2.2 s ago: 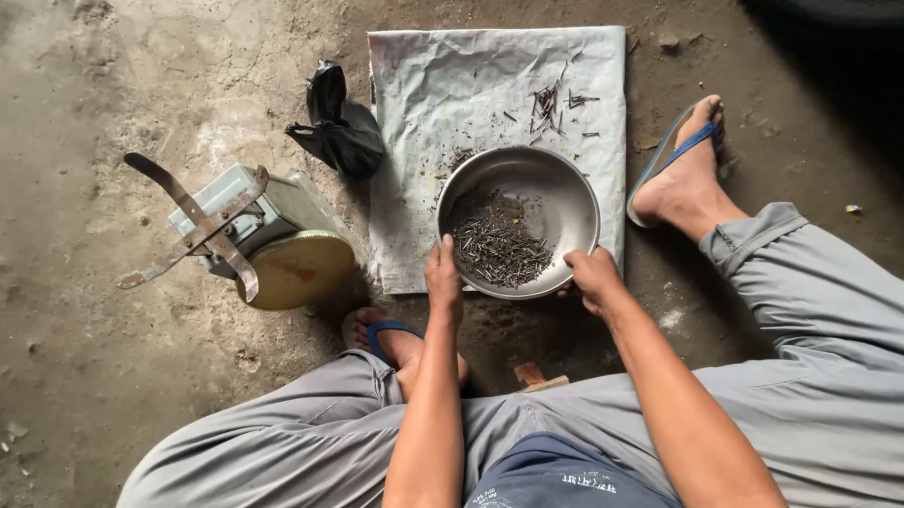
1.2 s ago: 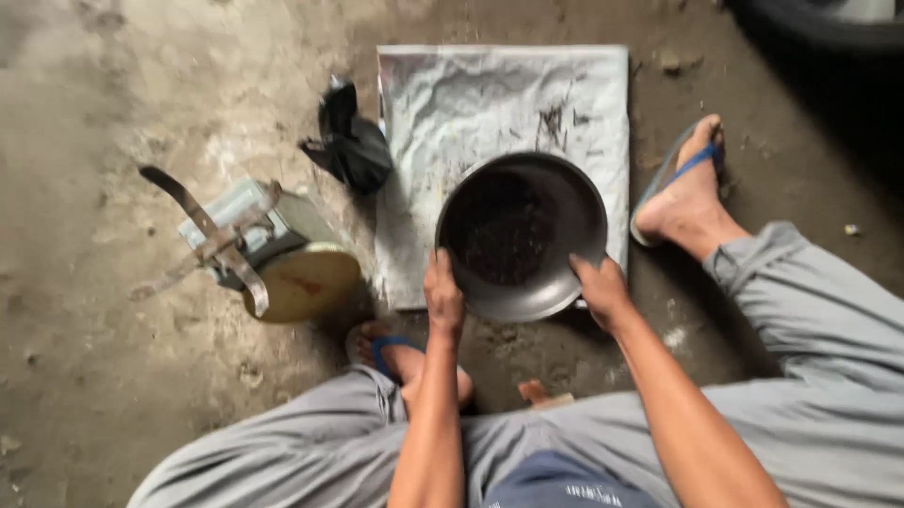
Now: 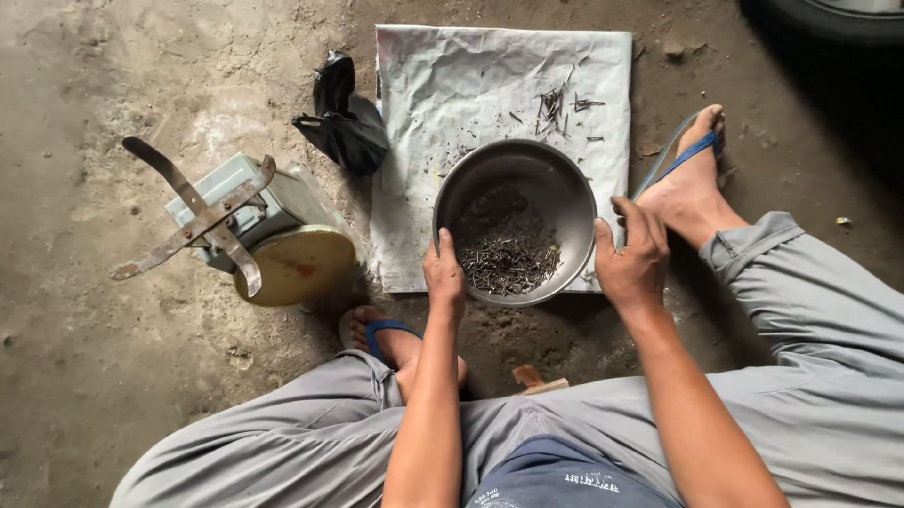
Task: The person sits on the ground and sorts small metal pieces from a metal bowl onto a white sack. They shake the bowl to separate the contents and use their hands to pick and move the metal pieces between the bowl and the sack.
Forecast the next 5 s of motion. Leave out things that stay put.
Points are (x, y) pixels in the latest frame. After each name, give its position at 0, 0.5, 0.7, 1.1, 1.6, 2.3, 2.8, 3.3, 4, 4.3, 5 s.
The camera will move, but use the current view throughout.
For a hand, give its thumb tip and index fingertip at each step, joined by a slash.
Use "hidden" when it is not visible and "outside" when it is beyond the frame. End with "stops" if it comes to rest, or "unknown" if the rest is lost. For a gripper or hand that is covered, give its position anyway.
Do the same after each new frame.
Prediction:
round metal bowl: (516, 222) (550, 242) (561, 244) (551, 235) (552, 234) (539, 206) (517, 221) (534, 235) (610, 250) (566, 275) (580, 269)
left hand: (444, 220)/(448, 221) (475, 228)/(483, 228) (488, 229)/(496, 228) (476, 229)/(483, 230) (474, 229)/(483, 231) (449, 206)/(451, 188) (441, 209)/(442, 215) (466, 212)/(463, 227) (540, 215)/(539, 220) (500, 256)/(504, 267) (518, 246)/(519, 261)
right hand: (594, 220)/(606, 200) (574, 231)/(553, 210) (542, 247)/(523, 232) (566, 263)/(555, 243) (552, 275)/(522, 254) (622, 226)/(609, 222) (596, 233)/(588, 245) (608, 250)/(602, 253) (679, 290)/(672, 290) (634, 299)/(634, 302) (644, 292)/(639, 296)

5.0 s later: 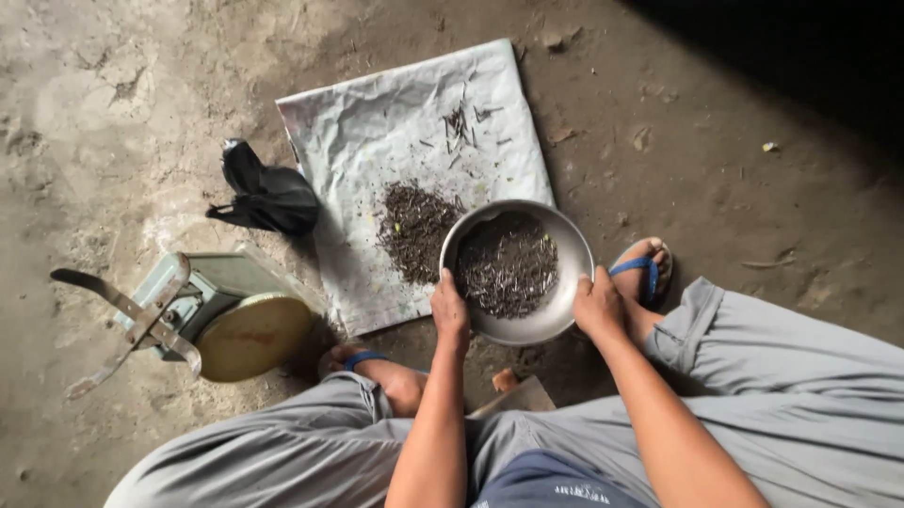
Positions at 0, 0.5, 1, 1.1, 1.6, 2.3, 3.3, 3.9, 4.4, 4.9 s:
round metal bowl: (517, 271) (519, 273) (516, 275) (518, 270) (520, 260) (523, 240) (502, 258) (508, 242) (514, 222) (507, 235)
left hand: (442, 267)/(458, 279) (445, 270)/(463, 284) (443, 273)/(465, 290) (439, 268)/(461, 285) (435, 267)/(462, 272) (431, 251)/(455, 254) (422, 235)/(424, 223) (433, 246)/(431, 236) (417, 246)/(439, 241) (427, 247)/(440, 245)
right hand: (587, 275)/(587, 280) (590, 277)/(590, 284) (587, 277)/(587, 283) (590, 273)/(590, 280) (593, 269)/(595, 277) (595, 260)/(596, 268) (573, 260)/(569, 271) (582, 268)/(581, 270) (590, 256)/(592, 266) (578, 261)/(581, 262)

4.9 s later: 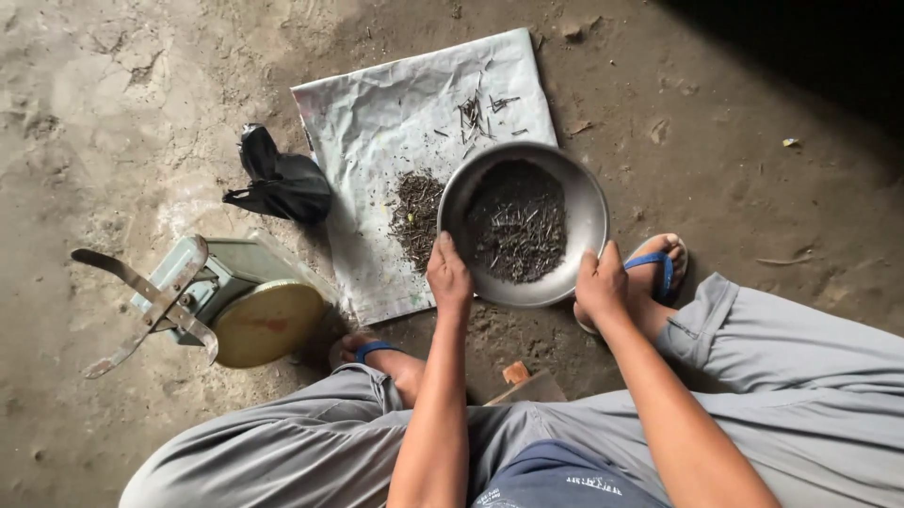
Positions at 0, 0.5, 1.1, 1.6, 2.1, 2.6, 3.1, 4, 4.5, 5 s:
round metal bowl: (523, 223) (520, 241) (520, 242) (522, 241) (524, 260) (532, 220) (531, 218) (531, 213) (534, 212) (536, 206)
left hand: (443, 233)/(455, 231) (442, 248)/(457, 253) (445, 247)/(463, 259) (445, 247)/(463, 258) (448, 265)/(468, 276) (439, 243)/(460, 245) (441, 240)/(459, 236) (435, 246)/(454, 244) (433, 240)/(453, 232) (436, 233)/(438, 209)
right hand: (594, 251)/(597, 252) (589, 267)/(596, 258) (591, 267)/(594, 264) (594, 269)/(595, 269) (592, 282)/(595, 278) (604, 254)/(603, 259) (603, 253)/(604, 261) (604, 252)/(605, 259) (608, 252)/(607, 258) (598, 252)/(600, 241)

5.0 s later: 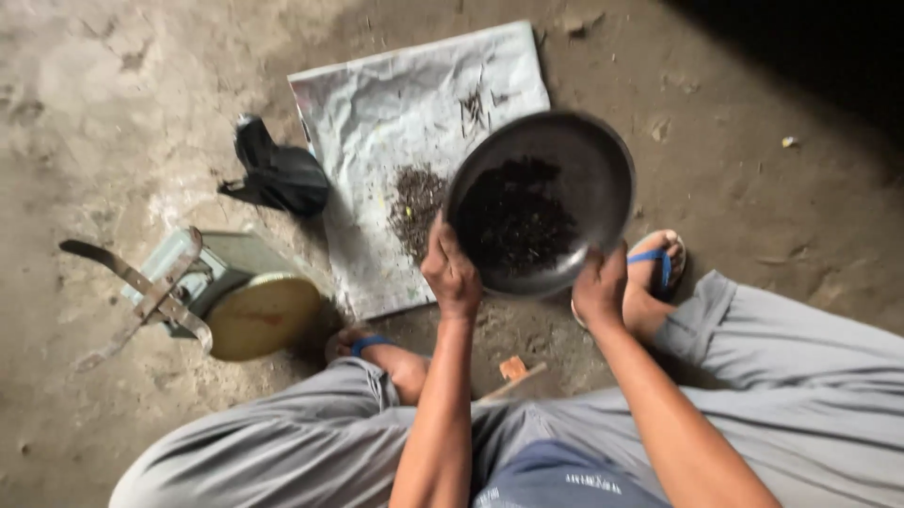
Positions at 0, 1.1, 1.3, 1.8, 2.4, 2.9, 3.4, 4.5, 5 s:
round metal bowl: (538, 203) (529, 235) (520, 248) (526, 243) (524, 239) (524, 253) (522, 249) (516, 229) (516, 239)
left hand: (438, 230)/(440, 205) (463, 247)/(472, 256) (457, 259)/(465, 267) (462, 253)/(474, 262) (460, 250)/(473, 257) (462, 258)/(467, 270) (460, 260)/(466, 271) (439, 239)/(455, 244) (452, 238)/(464, 253)
right hand: (599, 251)/(601, 239) (498, 275)/(481, 260) (498, 296)/(488, 286) (511, 269)/(496, 262) (493, 282)/(491, 265) (498, 296)/(493, 279) (497, 298)/(494, 279) (583, 245)/(586, 260) (578, 262)/(579, 272)

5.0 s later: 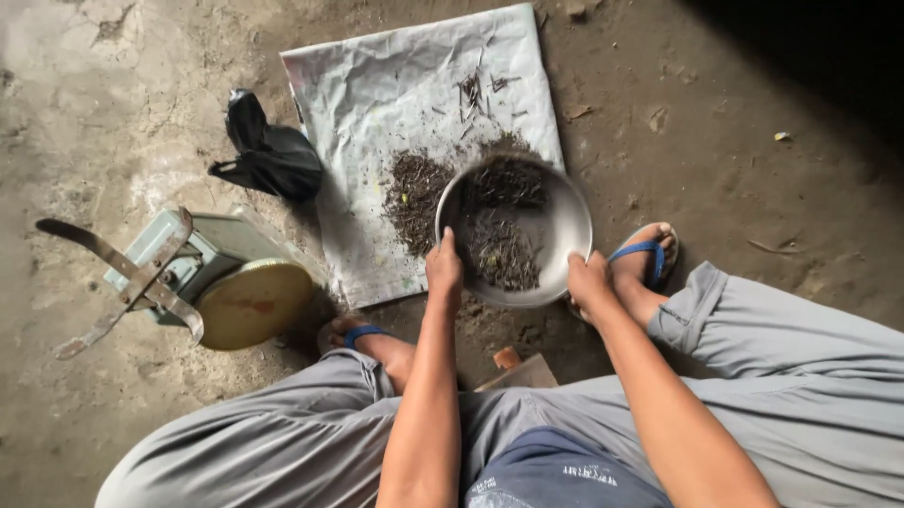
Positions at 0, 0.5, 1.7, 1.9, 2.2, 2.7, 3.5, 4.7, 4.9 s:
round metal bowl: (513, 230) (518, 238) (527, 222) (527, 222) (521, 225) (515, 246) (518, 247) (532, 211) (529, 214)
left hand: (450, 228)/(461, 243) (452, 234)/(466, 252) (449, 224)/(469, 236) (446, 225)/(466, 234) (443, 230)/(460, 241) (449, 243)/(461, 262) (453, 242)/(466, 261) (446, 219)/(463, 234) (444, 223)/(462, 238)
right hand: (574, 253)/(575, 264) (579, 261)/(580, 270) (596, 243)/(593, 251) (598, 237)/(595, 244) (587, 245)/(589, 258) (574, 269)/(576, 278) (577, 272)/(583, 276) (598, 236)/(593, 247) (597, 236)/(591, 245)

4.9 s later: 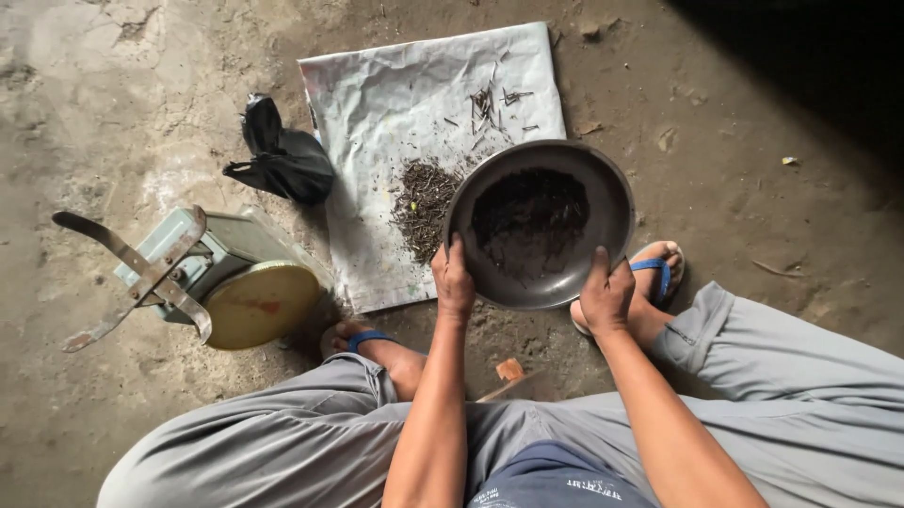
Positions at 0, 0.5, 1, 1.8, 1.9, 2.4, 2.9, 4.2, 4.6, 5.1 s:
round metal bowl: (538, 224) (547, 262) (541, 249) (522, 232) (527, 234) (533, 233) (531, 229) (530, 230) (538, 232) (558, 252)
left hand: (454, 229)/(470, 246) (482, 261)/(488, 275) (471, 257)/(477, 271) (456, 246)/(474, 270) (459, 246)/(477, 271) (462, 242)/(482, 266) (460, 239)/(479, 266) (463, 239)/(485, 264) (470, 238)/(492, 261) (491, 242)/(507, 259)
right hand: (604, 250)/(597, 258) (603, 280)/(609, 283) (601, 272)/(607, 276) (525, 263)/(551, 217) (512, 271)/(529, 235) (543, 267)/(536, 250) (574, 262)/(565, 245) (558, 259)/(561, 236) (563, 258)/(556, 247) (551, 250)/(542, 244)

